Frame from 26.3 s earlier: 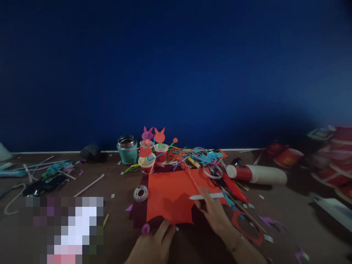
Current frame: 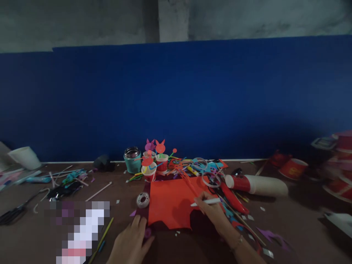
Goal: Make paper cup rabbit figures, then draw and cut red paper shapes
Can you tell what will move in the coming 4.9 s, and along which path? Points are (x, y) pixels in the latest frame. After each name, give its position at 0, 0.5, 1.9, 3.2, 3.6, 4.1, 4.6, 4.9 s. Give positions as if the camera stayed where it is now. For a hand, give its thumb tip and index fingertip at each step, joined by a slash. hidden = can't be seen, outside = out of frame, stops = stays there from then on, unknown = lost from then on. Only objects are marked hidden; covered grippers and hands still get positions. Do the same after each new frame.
white marker pen: (206, 202) (209, 200) (212, 195) (177, 171) (177, 177) stops
left hand: (146, 233)/(148, 227) (145, 227)/(147, 225) (178, 182)/(179, 180) (163, 180)/(168, 173) (186, 230)/(183, 216) (183, 230)/(186, 226) (177, 230)/(183, 228) (177, 229)/(181, 228)
right hand: (196, 198)/(201, 204) (202, 192)/(201, 197) (211, 189)/(205, 192) (219, 188)/(215, 189) (215, 188)/(214, 187) unknown

